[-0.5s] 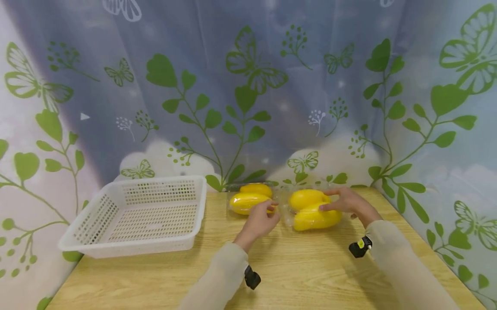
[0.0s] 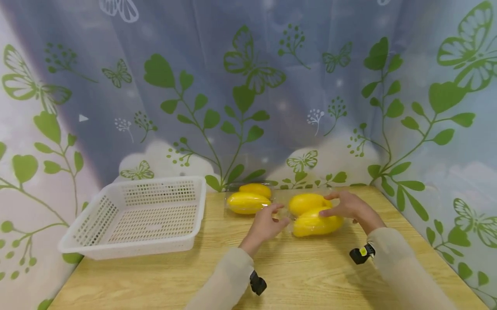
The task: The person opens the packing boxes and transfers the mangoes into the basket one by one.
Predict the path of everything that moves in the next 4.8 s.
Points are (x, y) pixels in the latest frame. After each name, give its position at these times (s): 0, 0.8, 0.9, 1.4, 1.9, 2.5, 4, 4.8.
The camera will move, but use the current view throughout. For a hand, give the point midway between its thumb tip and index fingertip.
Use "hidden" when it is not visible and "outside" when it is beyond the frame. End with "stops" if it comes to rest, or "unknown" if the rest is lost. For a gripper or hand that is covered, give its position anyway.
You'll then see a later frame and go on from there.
clear plastic clamshell box: (313, 215) (314, 223) (314, 224) (311, 229) (308, 235) (300, 238) (275, 240) (269, 240)
yellow mango: (318, 223) (319, 230) (319, 231) (316, 239) (312, 244) (305, 247) (278, 250) (272, 252)
yellow mango: (309, 203) (310, 210) (310, 211) (307, 216) (304, 222) (296, 224) (274, 227) (269, 227)
left hand: (286, 208) (287, 214) (286, 215) (284, 221) (280, 225) (272, 229) (247, 230) (240, 231)
right hand: (319, 203) (321, 209) (321, 210) (318, 216) (315, 221) (307, 223) (287, 228) (283, 232)

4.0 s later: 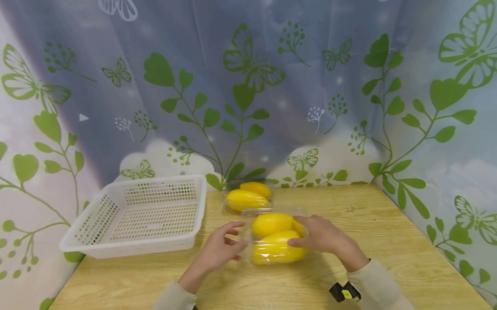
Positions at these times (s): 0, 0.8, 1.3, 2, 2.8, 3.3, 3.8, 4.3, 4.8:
left hand: (248, 228) (240, 229) (237, 235) (239, 240) stops
right hand: (288, 226) (284, 230) (284, 232) (285, 237) (285, 235) (287, 235) stops

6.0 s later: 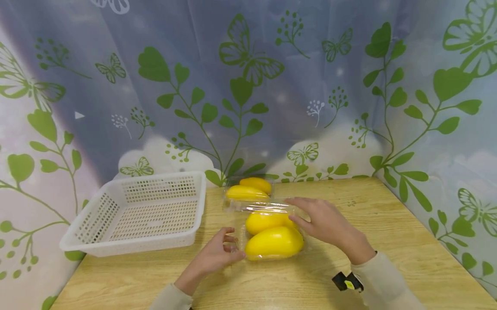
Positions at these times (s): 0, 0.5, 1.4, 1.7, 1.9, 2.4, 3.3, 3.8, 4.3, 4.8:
clear plastic clamshell box: (270, 231) (270, 230) (270, 227) (270, 225) stops
right hand: (285, 205) (287, 202) (286, 186) (284, 178) (286, 171) (287, 161) (286, 157) (289, 157) (301, 173) (304, 200)

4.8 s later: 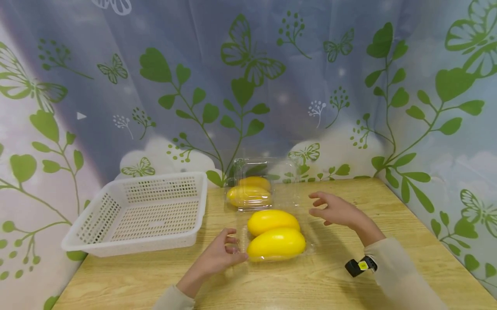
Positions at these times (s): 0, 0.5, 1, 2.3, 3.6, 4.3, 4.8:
left hand: (244, 238) (243, 238) (243, 238) (243, 237) (268, 233) (282, 234) (288, 236)
right hand: (305, 201) (303, 212) (301, 216) stops

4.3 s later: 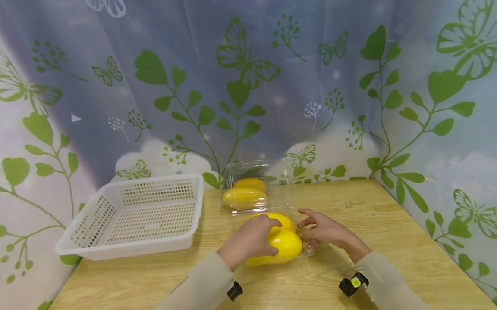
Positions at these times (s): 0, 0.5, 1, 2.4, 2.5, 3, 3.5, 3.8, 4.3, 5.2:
yellow mango: (273, 247) (274, 247) (274, 247) (274, 237) (273, 236) (262, 233) (247, 229) (240, 230) (233, 228) (228, 226)
left hand: (278, 236) (284, 238) (287, 242) (281, 217) (280, 215) (268, 211) (251, 208) (245, 208) (238, 208) (233, 205)

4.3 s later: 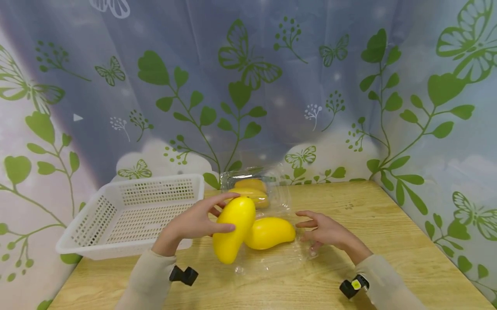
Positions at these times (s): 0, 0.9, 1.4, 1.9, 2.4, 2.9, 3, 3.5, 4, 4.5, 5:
yellow mango: (234, 228) (229, 226) (216, 219) (197, 212) (173, 204) (155, 201) (151, 201) (138, 202) (127, 201) (118, 203) (111, 208)
left hand: (239, 208) (233, 205) (221, 200) (202, 194) (178, 185) (162, 182) (159, 183) (148, 183) (140, 182) (131, 184) (124, 189)

